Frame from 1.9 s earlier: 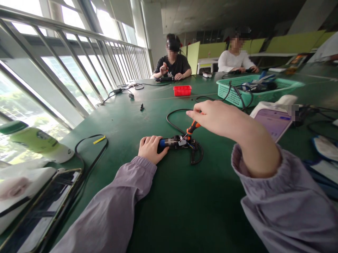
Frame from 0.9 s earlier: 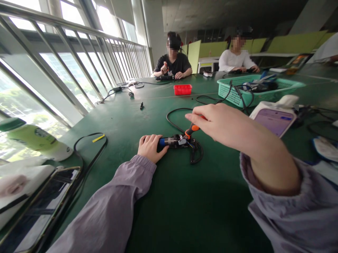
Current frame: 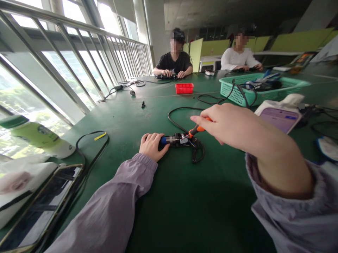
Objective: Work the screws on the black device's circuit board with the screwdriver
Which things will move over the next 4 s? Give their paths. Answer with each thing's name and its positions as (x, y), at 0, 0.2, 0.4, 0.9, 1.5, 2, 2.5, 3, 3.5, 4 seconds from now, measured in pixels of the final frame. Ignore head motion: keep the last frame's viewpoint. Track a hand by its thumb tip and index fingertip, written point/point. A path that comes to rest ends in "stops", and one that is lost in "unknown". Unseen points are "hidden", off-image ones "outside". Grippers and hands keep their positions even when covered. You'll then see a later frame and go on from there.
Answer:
black corded device with exposed circuit board: (174, 140) (174, 140) (175, 140) (179, 141) (181, 139) (187, 142) stops
left hand: (168, 145)/(165, 137) (169, 145)/(165, 137) (168, 144)/(165, 137) (196, 140)/(190, 133) (190, 136)/(188, 128) (190, 136)/(191, 137) (188, 136)/(189, 136) (188, 135)/(187, 137) (190, 139)/(188, 138) (191, 139)/(189, 139)
right hand: (194, 119)/(206, 129) (201, 127)/(195, 119) (195, 120)/(207, 131) (190, 119)/(203, 132) (192, 123)/(197, 122) (196, 123)/(194, 120) (199, 126)/(194, 121) (194, 127)/(193, 120) (193, 125)/(200, 124) (195, 124)/(201, 127)

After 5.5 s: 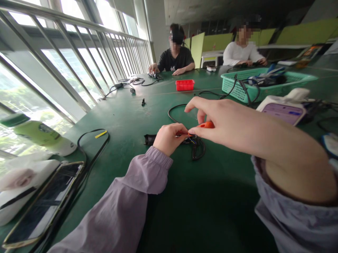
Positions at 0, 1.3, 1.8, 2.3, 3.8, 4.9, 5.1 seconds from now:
orange and black screwdriver: (203, 126) (203, 150) stops
black corded device with exposed circuit board: (185, 141) (172, 136) (170, 133) stops
left hand: (186, 135)/(187, 137) (169, 143)/(168, 134) stops
right hand: (193, 129)/(191, 116) (213, 163)/(212, 147) (208, 154)/(206, 144) (209, 154)/(210, 144) (213, 154)/(210, 144) (210, 158)/(211, 143) (211, 158)/(214, 144)

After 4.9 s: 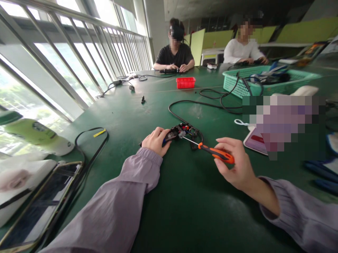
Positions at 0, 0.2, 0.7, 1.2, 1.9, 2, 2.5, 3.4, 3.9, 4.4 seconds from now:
right hand: (216, 159)/(217, 143) (216, 159)/(220, 144) (215, 160)/(219, 143) (215, 161)/(217, 145) (215, 156)/(213, 150) (218, 154)/(217, 144) (217, 157)/(221, 142) (213, 160)/(212, 152) (215, 160)/(210, 156) (213, 156)/(207, 153)

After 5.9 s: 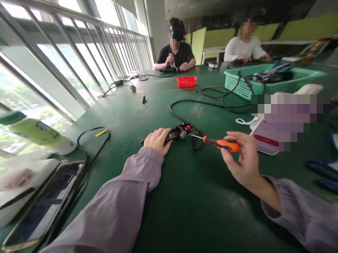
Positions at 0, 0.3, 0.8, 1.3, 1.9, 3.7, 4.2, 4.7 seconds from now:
right hand: (223, 150)/(229, 136) (221, 150)/(225, 137) (219, 152)/(223, 140) (221, 150)/(226, 137) (219, 151)/(219, 143) (221, 147)/(225, 139) (222, 147)/(224, 141) (221, 149)/(226, 139)

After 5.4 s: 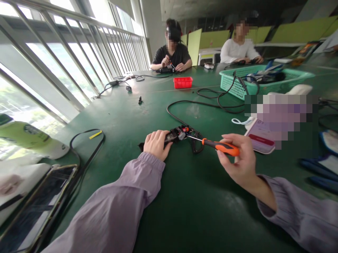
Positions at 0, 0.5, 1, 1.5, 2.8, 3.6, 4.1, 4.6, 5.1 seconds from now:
orange and black screwdriver: (211, 143) (211, 148) (210, 145) (219, 160) (243, 171) (242, 178) (241, 178) (244, 174) (242, 180)
black corded device with exposed circuit board: (172, 136) (172, 136) (172, 136) (174, 140) (180, 153) stops
left hand: (170, 142)/(169, 133) (170, 143)/(169, 134) (171, 143)/(169, 134) (172, 145)/(171, 135) (178, 158)/(176, 146) (178, 160)/(176, 146) (175, 160)/(169, 145) (176, 161)/(171, 149) (177, 161)/(170, 149)
right hand: (218, 152)/(222, 141) (217, 153)/(221, 144) (217, 153)/(222, 143) (224, 160)/(225, 156) (252, 172)/(251, 163) (248, 176)/(247, 167) (251, 178)/(251, 167) (257, 176)/(258, 162) (251, 180)/(254, 168)

